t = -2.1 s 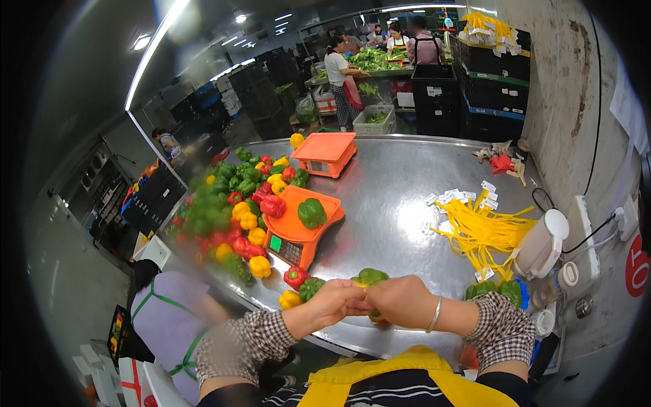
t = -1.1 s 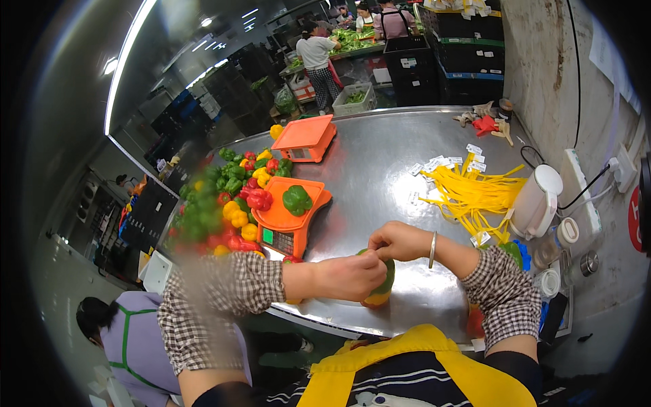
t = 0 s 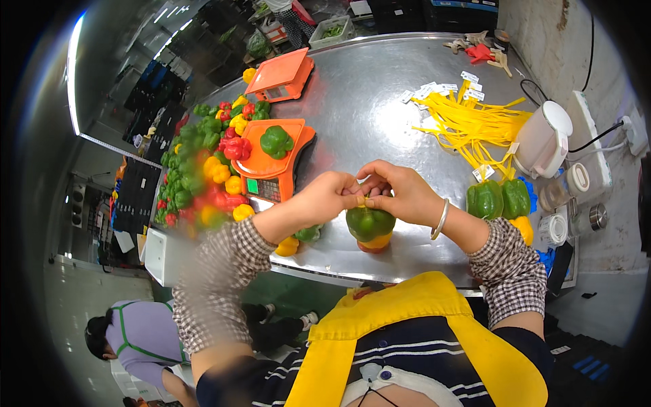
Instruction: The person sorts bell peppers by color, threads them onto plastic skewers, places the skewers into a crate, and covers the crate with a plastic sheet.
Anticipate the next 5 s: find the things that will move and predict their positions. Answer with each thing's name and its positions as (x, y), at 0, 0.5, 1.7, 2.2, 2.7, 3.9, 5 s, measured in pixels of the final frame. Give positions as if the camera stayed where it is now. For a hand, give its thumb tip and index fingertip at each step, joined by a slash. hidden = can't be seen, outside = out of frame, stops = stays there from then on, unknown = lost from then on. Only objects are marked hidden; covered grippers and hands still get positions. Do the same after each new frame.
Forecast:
netted pack of green, yellow and red peppers: (372, 229) (366, 228) (366, 220) (369, 211) (402, 223) (367, 253) (276, 336)
netted pack of green, yellow and orange-red peppers: (486, 219) (486, 219) (486, 219) (486, 219) (486, 219) (408, 227) (233, 319)
netted pack of green, yellow and red peppers: (520, 226) (520, 226) (520, 226) (520, 226) (520, 232) (451, 221) (223, 301)
left hand: (360, 200)/(358, 200) (344, 198)/(347, 200) (351, 178)/(352, 174) (359, 204)/(339, 173) (388, 208)/(414, 211) (340, 239)/(385, 229) (265, 343)/(261, 328)
right hand: (367, 202)/(365, 183) (359, 206)/(351, 204) (345, 167)/(345, 170) (359, 144)/(355, 154) (521, 183)/(521, 184) (460, 219)/(458, 200) (239, 285)/(249, 300)

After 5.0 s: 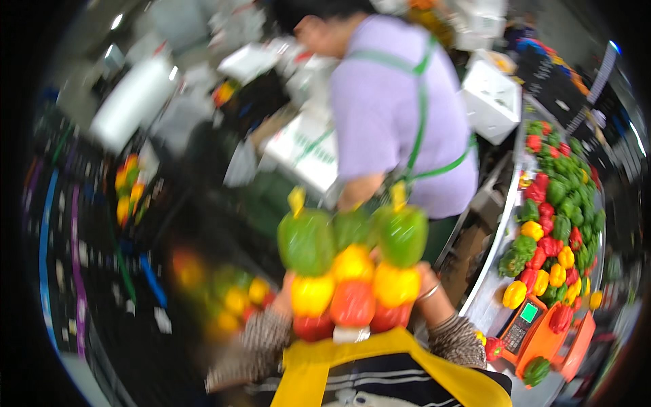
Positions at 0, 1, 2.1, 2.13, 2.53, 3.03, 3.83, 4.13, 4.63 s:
netted pack of green, yellow and red peppers: (310, 288) (222, 342) (200, 271) (197, 269) (163, 268) (152, 276) (241, 314) (249, 330) (240, 321)
netted pack of green, yellow and orange-red peppers: (353, 265) (229, 297) (197, 229) (193, 228) (155, 234) (132, 267) (203, 331) (212, 342) (205, 325)
netted pack of green, yellow and red peppers: (397, 280) (250, 268) (214, 161) (210, 159) (164, 137) (116, 166) (140, 267) (185, 272) (194, 269)
left hand: (302, 258)/(328, 259) (208, 327)/(218, 313) (188, 261)/(192, 245) (185, 259)/(189, 244) (159, 247)/(161, 234) (154, 265)/(151, 261) (223, 318)/(213, 319) (234, 324)/(225, 324) (230, 322)/(223, 321)
right hand: (411, 265)/(379, 255) (258, 270)/(232, 274) (208, 141)/(201, 163) (203, 139)/(197, 161) (157, 120)/(154, 139) (116, 157)/(113, 168) (141, 263)/(140, 278) (193, 260)/(183, 279) (199, 263)/(197, 278)

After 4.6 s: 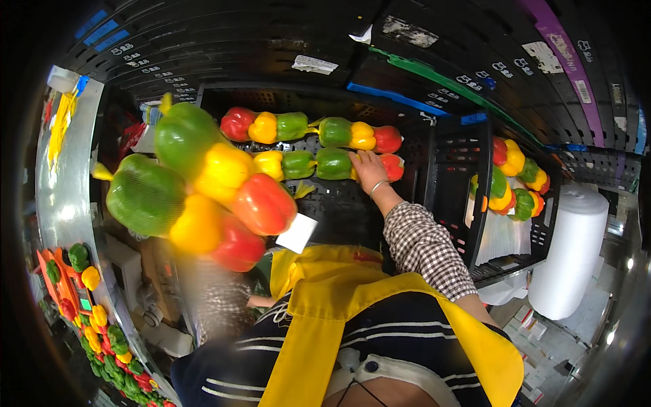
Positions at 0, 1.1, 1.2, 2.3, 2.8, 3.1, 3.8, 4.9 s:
netted pack of green, yellow and red peppers: (193, 222) (282, 199) (285, 199) (523, 214) (520, 238) (514, 233) (523, 229) (543, 182)
netted pack of green, yellow and orange-red peppers: (224, 172) (446, 183) (464, 195) (558, 263) (543, 280) (539, 291) (551, 281) (554, 248)
netted pack of green, yellow and red peppers: (359, 166) (385, 176) (385, 176) hidden hidden hidden hidden hidden
left hand: (208, 201)/(228, 181) (240, 175)/(308, 163) (247, 172)/(314, 161) (543, 211)/(528, 185) (525, 251)/(529, 224) (515, 243)/(527, 216) (525, 240)/(531, 202) (561, 170)/(547, 160)
right hand: (361, 172)/(352, 153) (467, 175)/(421, 137) (483, 190)/(438, 145) (547, 257)/(555, 252) (534, 288)/(535, 275) (529, 301)/(530, 286) (544, 293)/(545, 278) (524, 243)/(546, 222)

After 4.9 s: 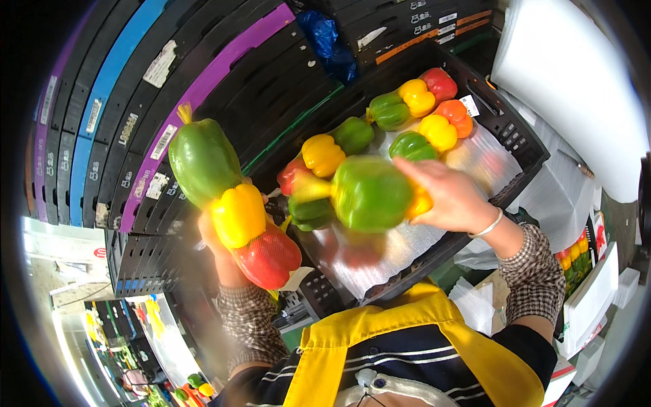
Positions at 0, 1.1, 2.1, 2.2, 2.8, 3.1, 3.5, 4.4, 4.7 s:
netted pack of green, yellow and red peppers: (236, 212) (263, 221) (484, 191) (483, 193) (482, 198) (479, 197) (480, 194) (479, 188) (479, 188)
netted pack of green, yellow and orange-red peppers: (399, 197) (456, 173) hidden hidden (468, 152) (468, 152) (468, 152) (462, 153) (456, 153)
left hand: (208, 202)/(238, 180) (235, 205)/(271, 187) (494, 176)/(484, 146) (494, 178)/(481, 144) (490, 176)/(473, 151) (472, 204)/(462, 163) (469, 214)/(472, 178) (428, 192)/(414, 157) (433, 183)/(408, 158)
right hand: (418, 210)/(404, 157) (469, 164)/(453, 157) (487, 132)/(481, 121) (503, 136)/(498, 123) (507, 151)/(508, 125) (505, 154)/(508, 134) (508, 152)/(512, 135) (469, 129)/(489, 130) (470, 126)/(485, 125)

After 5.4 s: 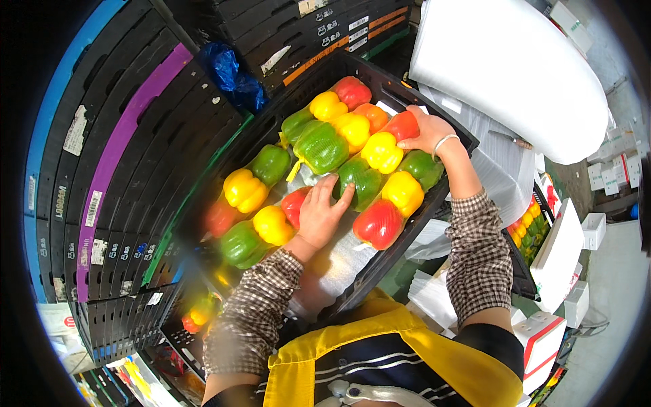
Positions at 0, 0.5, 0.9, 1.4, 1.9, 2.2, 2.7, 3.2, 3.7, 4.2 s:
netted pack of green, yellow and dark red peppers: (273, 226) (273, 226) (273, 226) (279, 227) (245, 230) (244, 254) (275, 227) (276, 228) (267, 225) (257, 235)
left hand: (338, 205)/(350, 184) (335, 167)/(320, 133) (339, 165)/(333, 136) (291, 236)/(282, 193) (263, 236)/(221, 194) (239, 238)/(236, 226) (286, 259)/(268, 224) (245, 218)/(230, 193) (218, 241)/(207, 211) (248, 258)/(231, 233)
right hand: (402, 144)/(410, 108) (400, 148)/(405, 111) (386, 165)/(388, 121) (386, 164)/(385, 122) (373, 149)/(378, 116) (302, 287)/(255, 233) (292, 180)/(279, 170) (320, 214)/(286, 186) (301, 209)/(274, 186) (291, 220)/(262, 197)

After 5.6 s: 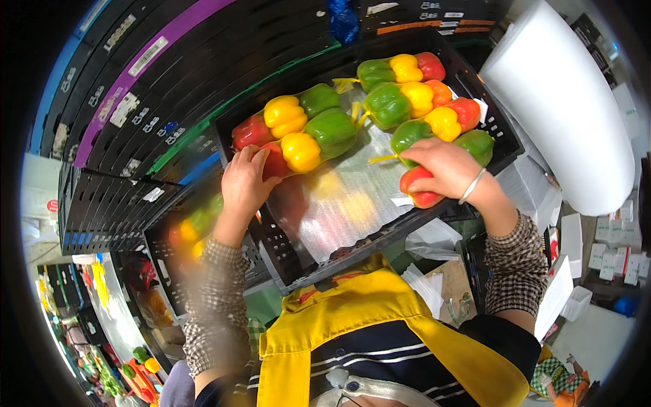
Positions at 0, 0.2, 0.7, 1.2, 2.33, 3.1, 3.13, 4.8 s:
thin white foam sheet: (432, 240) (432, 240) (432, 240) (432, 240) (432, 240) (432, 240) (432, 240) (402, 249)
left hand: (275, 178)/(267, 152) (246, 188)/(233, 166) (206, 275)/(196, 268) (210, 289)/(201, 284) (210, 301)/(208, 291) (206, 309)/(200, 301) (205, 307)/(199, 300) (390, 180)/(390, 141)
right hand: (415, 188)/(407, 158) (366, 222)/(350, 196) (253, 292)/(243, 272) (246, 305)/(233, 291) (210, 317)/(215, 313) (249, 334)/(252, 327) (257, 332)/(260, 326) (373, 264)/(372, 255)

